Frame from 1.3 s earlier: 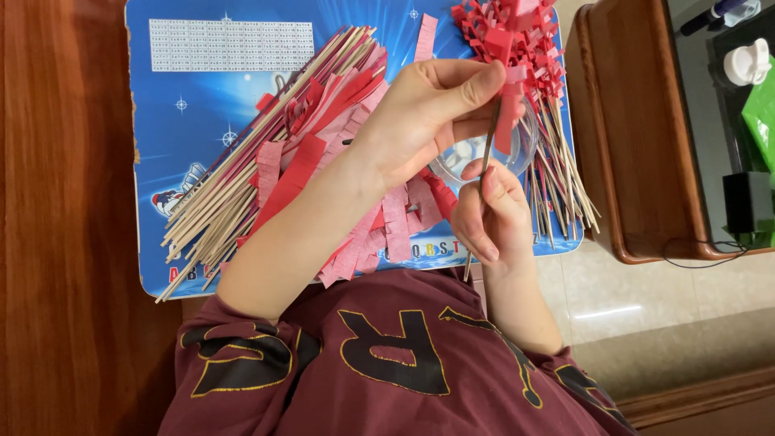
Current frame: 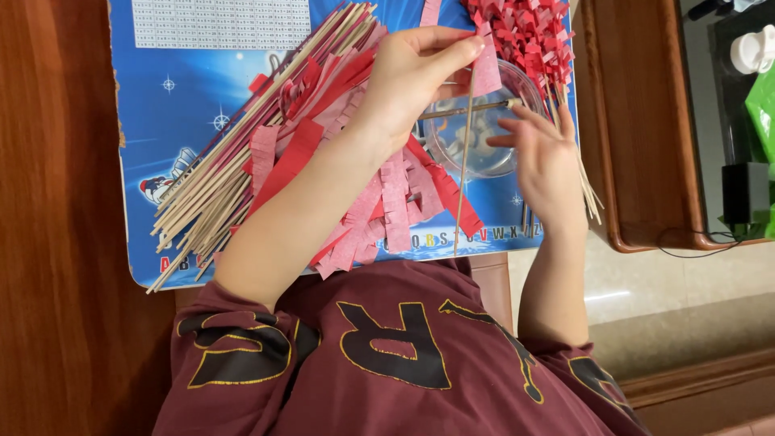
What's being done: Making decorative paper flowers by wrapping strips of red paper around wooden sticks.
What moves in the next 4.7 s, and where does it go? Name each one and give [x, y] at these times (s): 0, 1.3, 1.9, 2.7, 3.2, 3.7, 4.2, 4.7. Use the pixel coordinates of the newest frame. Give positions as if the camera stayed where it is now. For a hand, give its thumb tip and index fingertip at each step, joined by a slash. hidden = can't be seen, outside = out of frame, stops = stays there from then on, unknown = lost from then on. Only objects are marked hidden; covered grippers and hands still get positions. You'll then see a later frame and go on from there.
wooden stick wrapped with red fringed paper: [476, 67] [495, 90] [490, 70] [511, 78] [523, 93] [517, 102] [521, 90] [528, 107]
left hand: [474, 45]/[481, 42] [491, 68]/[503, 65] [480, 45]/[488, 38] [504, 67]/[520, 67] [519, 92]/[534, 95] [525, 89]/[534, 83] [526, 99]/[535, 108] [523, 114]/[542, 116]
right hand: [528, 120]/[502, 123] [574, 129]/[532, 94] [514, 141]/[515, 115] [507, 141]/[511, 130] [516, 147]/[512, 138] [496, 156]/[512, 143] [504, 164]/[494, 153] [517, 174]/[486, 173]

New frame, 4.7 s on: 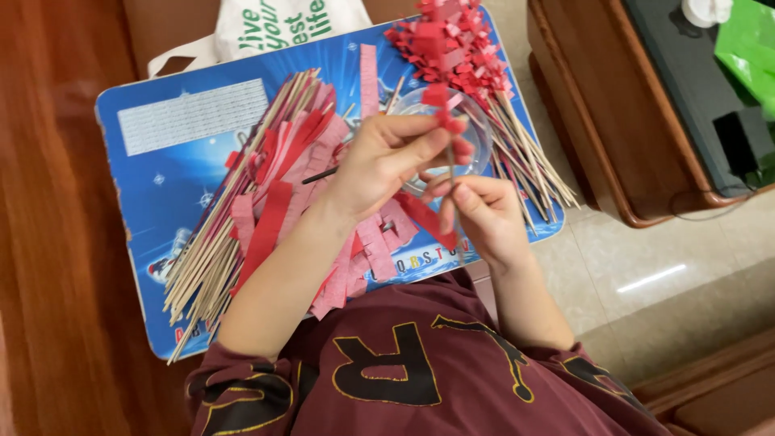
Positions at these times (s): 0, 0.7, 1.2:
left hand: [439, 136]/[460, 132] [445, 137]/[457, 126] [448, 139]/[436, 123]
right hand: [459, 187]/[433, 193] [519, 155]/[485, 112] [514, 156]/[481, 123]

